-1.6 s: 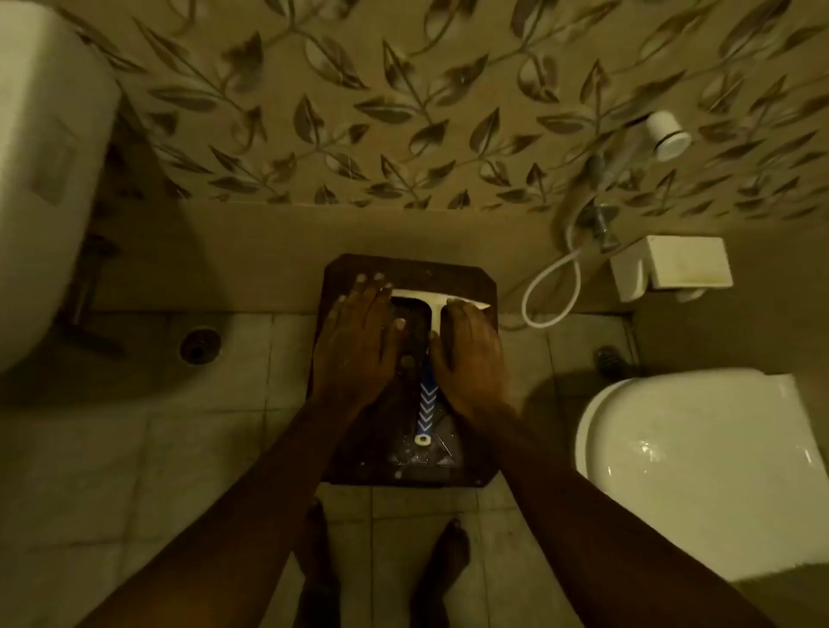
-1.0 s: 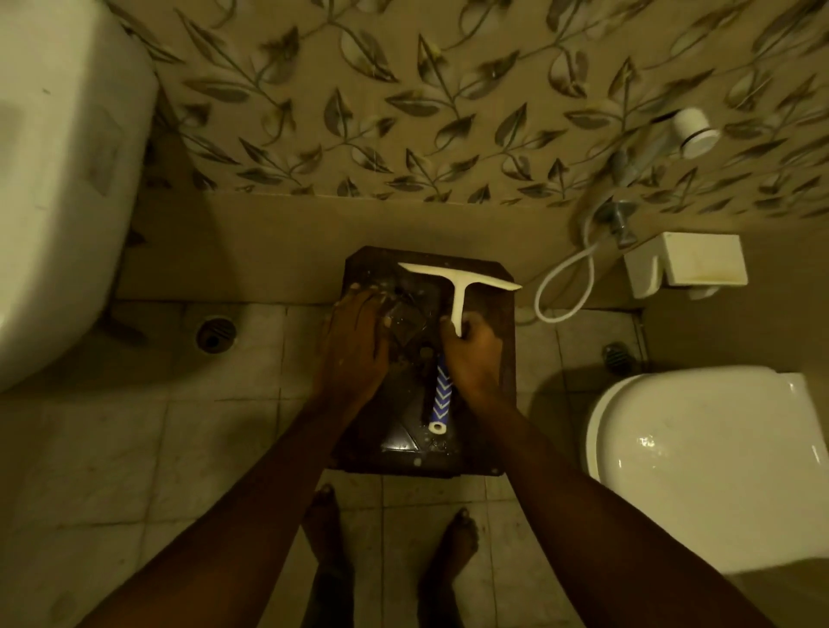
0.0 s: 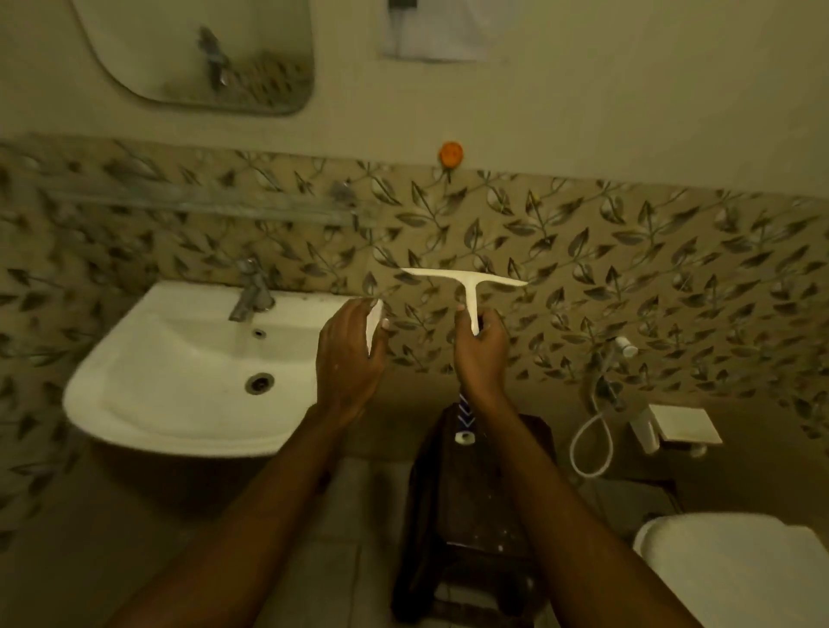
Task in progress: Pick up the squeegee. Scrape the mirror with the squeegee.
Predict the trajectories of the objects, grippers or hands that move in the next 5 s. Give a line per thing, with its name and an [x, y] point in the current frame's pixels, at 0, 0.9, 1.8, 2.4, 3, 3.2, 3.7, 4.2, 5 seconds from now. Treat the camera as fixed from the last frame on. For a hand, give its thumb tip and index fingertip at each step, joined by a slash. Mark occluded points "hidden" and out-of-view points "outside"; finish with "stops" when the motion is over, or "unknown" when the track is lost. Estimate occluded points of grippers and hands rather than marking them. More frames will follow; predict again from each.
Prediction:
white squeegee with blue patterned handle: [471, 311] outside outside outside outside outside outside outside outside
left hand: [383, 322]/[373, 303] [120, 11]/outside outside outside outside outside outside outside outside
right hand: [463, 306]/[459, 326] outside/[250, 13] outside outside outside outside outside outside outside

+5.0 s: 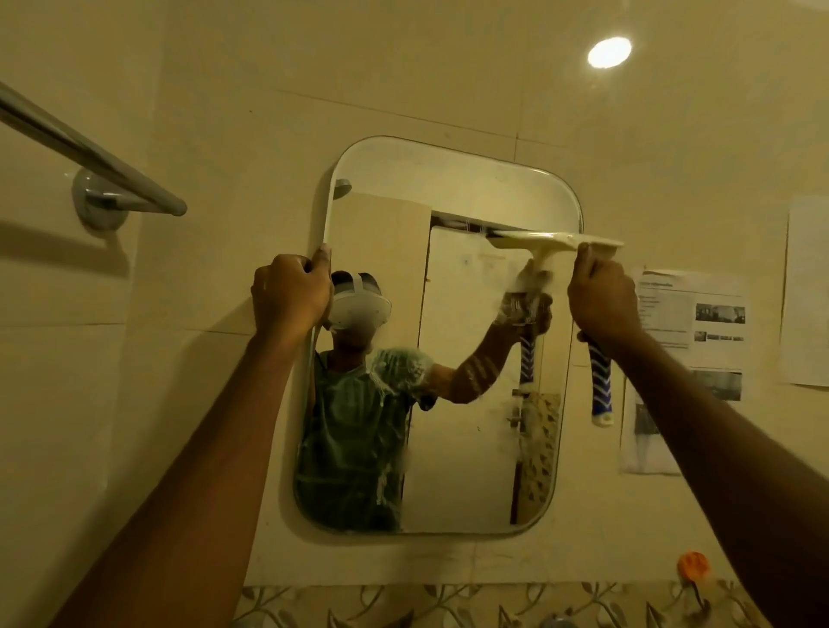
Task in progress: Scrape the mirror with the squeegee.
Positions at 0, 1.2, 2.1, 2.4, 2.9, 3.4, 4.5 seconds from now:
white squeegee with blue patterned handle: [583, 269] [577, 331] [559, 423] [572, 401] [565, 489] [551, 519] [569, 553]
left hand: [322, 241]/[319, 283] [310, 281]/[324, 290] [322, 311]/[313, 326] [320, 320]/[312, 338] [316, 329]/[309, 347] [309, 335]/[304, 359] [317, 333]/[313, 364]
right hand: [581, 242]/[569, 284] [577, 313]/[559, 351] [559, 413]/[539, 443] [569, 383]/[553, 423] [566, 473]/[551, 517] [551, 506]/[539, 554] [571, 538]/[552, 584]

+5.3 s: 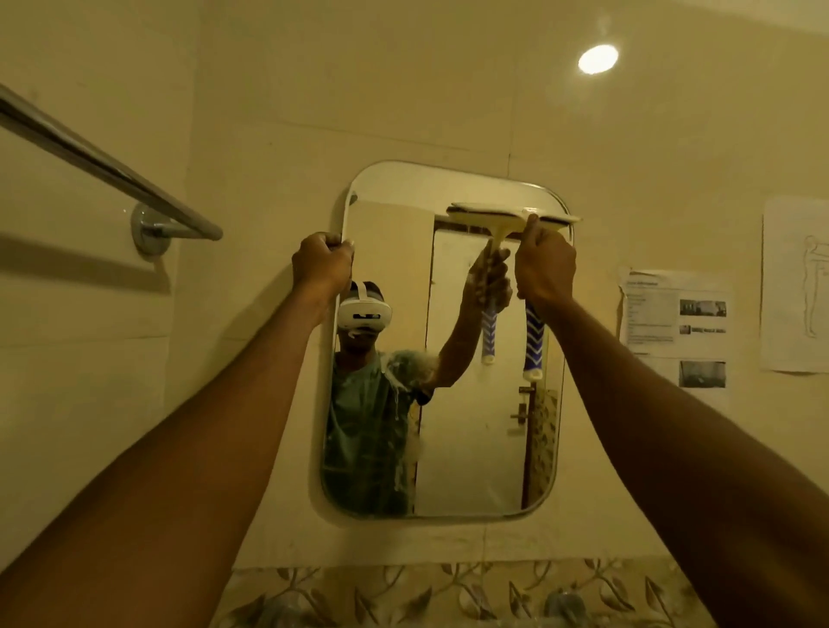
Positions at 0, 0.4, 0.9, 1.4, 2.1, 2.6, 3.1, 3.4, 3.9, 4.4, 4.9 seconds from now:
white squeegee with blue patterned handle: [532, 241] [522, 229] [522, 228] [507, 307] [509, 341] [494, 390] [499, 365] [494, 441] [488, 478] [490, 486] [486, 540]
left hand: [348, 240]/[349, 245] [346, 239]/[348, 259] [345, 239]/[346, 256] [344, 241]/[342, 267] [341, 259]/[335, 285] [336, 303]/[330, 328] [334, 331]/[327, 362] [332, 338]/[331, 358] [331, 390]/[329, 409] [334, 403]/[333, 415] [330, 404]/[329, 416]
right hand: [537, 214]/[517, 252] [522, 208]/[503, 244] [525, 200]/[509, 238] [506, 291]/[490, 320] [510, 328]/[494, 357] [495, 385]/[480, 410] [501, 359]/[483, 388] [495, 433]/[479, 460] [490, 472]/[473, 502] [490, 479]/[476, 511] [489, 538]/[473, 565]

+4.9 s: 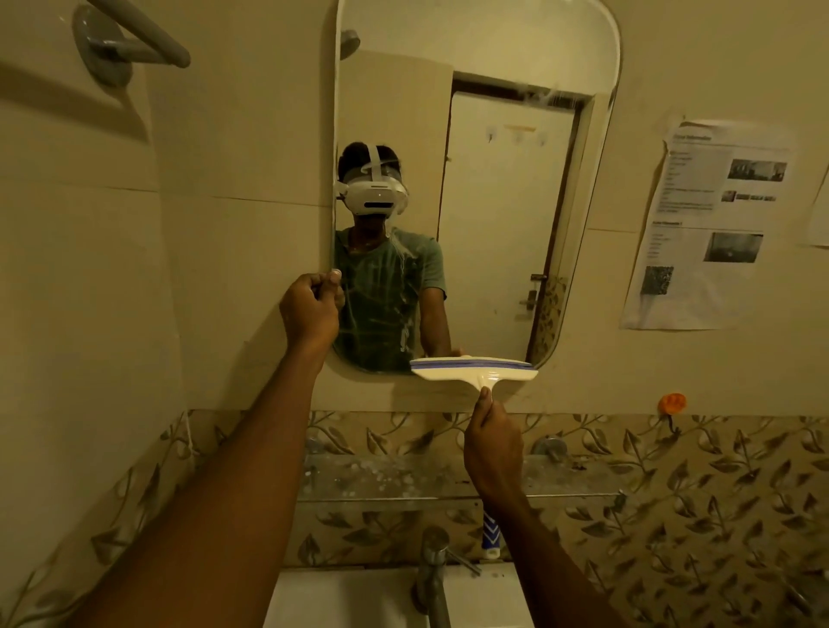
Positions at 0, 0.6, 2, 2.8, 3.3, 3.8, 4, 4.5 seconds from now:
white squeegee with blue patterned handle: [484, 395] [484, 411] [422, 159] [413, 281] [406, 293] [409, 263] [401, 341] [395, 299]
left hand: [334, 269]/[335, 282] [331, 252]/[328, 285] [279, 63]/[337, 110] [311, 77]/[335, 115] [320, 124]/[336, 155] [317, 168]/[331, 201] [319, 170]/[332, 199] [320, 182]/[334, 216]
right hand: [487, 393]/[471, 415] [487, 404]/[467, 436] [422, 147]/[405, 182] [407, 274]/[395, 296] [399, 290]/[386, 309] [402, 258]/[391, 279] [397, 339]/[386, 359] [392, 292]/[383, 315]

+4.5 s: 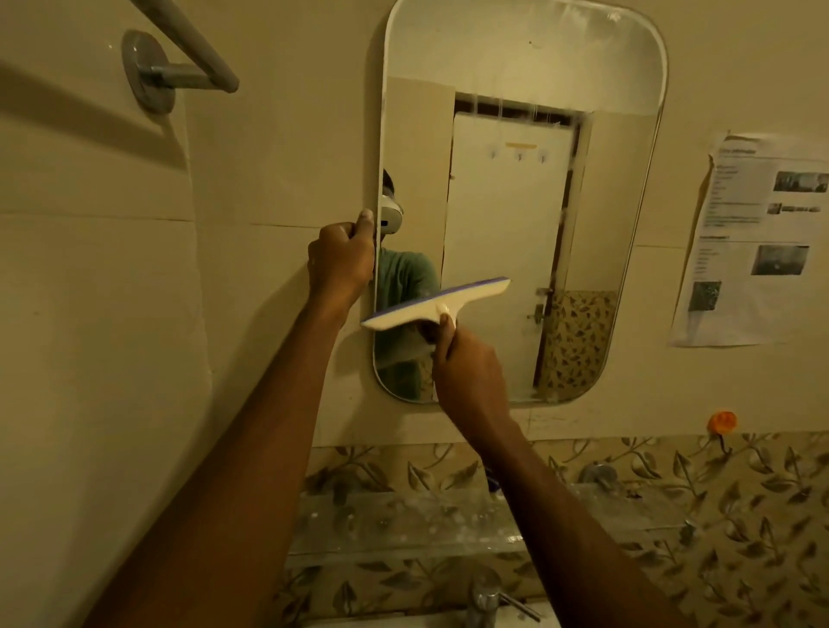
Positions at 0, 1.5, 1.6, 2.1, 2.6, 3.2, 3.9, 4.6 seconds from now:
white squeegee with blue patterned handle: [446, 326] [456, 404] [498, 403] [484, 405] [594, 407] [446, 370] [432, 345] [466, 316]
left hand: [368, 207]/[381, 242] [354, 303]/[379, 323] [351, 306]/[374, 320] [356, 307]/[369, 318] [358, 309]/[364, 321] [346, 306]/[383, 325] [348, 303]/[378, 325] [361, 249]/[376, 274]
right hand: [444, 320]/[431, 343] [453, 403]/[463, 399] [496, 404]/[497, 395] [481, 402]/[499, 411] [589, 411]/[610, 419] [445, 366]/[442, 349] [430, 346]/[434, 328] [469, 313]/[473, 303]

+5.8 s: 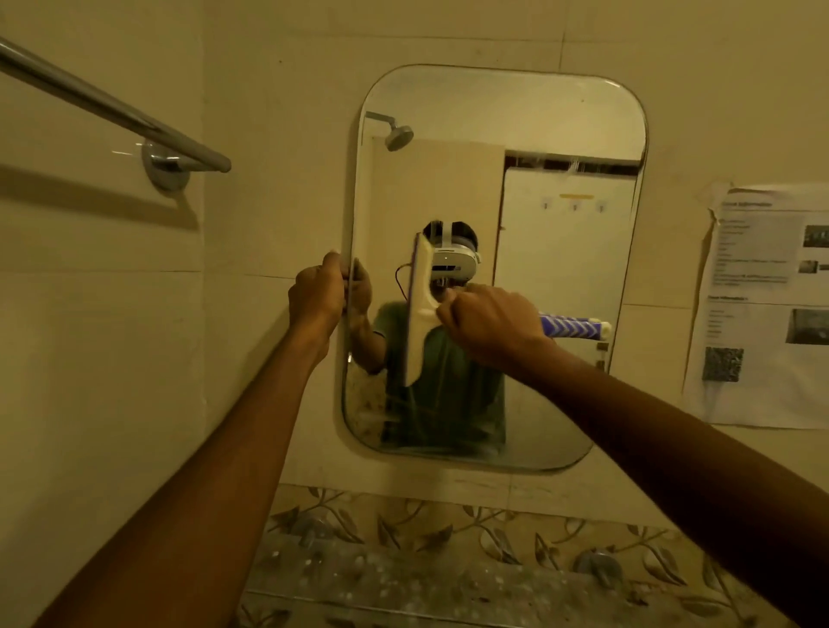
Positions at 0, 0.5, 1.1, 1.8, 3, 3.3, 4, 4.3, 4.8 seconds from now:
white squeegee with blue patterned handle: [443, 312] [483, 303] [558, 252] [462, 200] [596, 148] [463, 131] [601, 155] [588, 119] [606, 130]
left hand: [332, 252]/[354, 277] [344, 196]/[362, 226] [346, 173]/[365, 206] [334, 119]/[368, 160] [344, 103]/[369, 135] [341, 110]/[367, 142] [346, 127]/[368, 161] [345, 136]/[365, 170] [349, 155]/[365, 186]
right hand: [438, 301]/[457, 318] [480, 289]/[490, 299] [552, 250]/[574, 266] [461, 185]/[487, 204] [609, 124]/[624, 160] [469, 109]/[486, 137] [620, 130]/[604, 172] [585, 114]/[582, 130] [620, 112]/[596, 146]

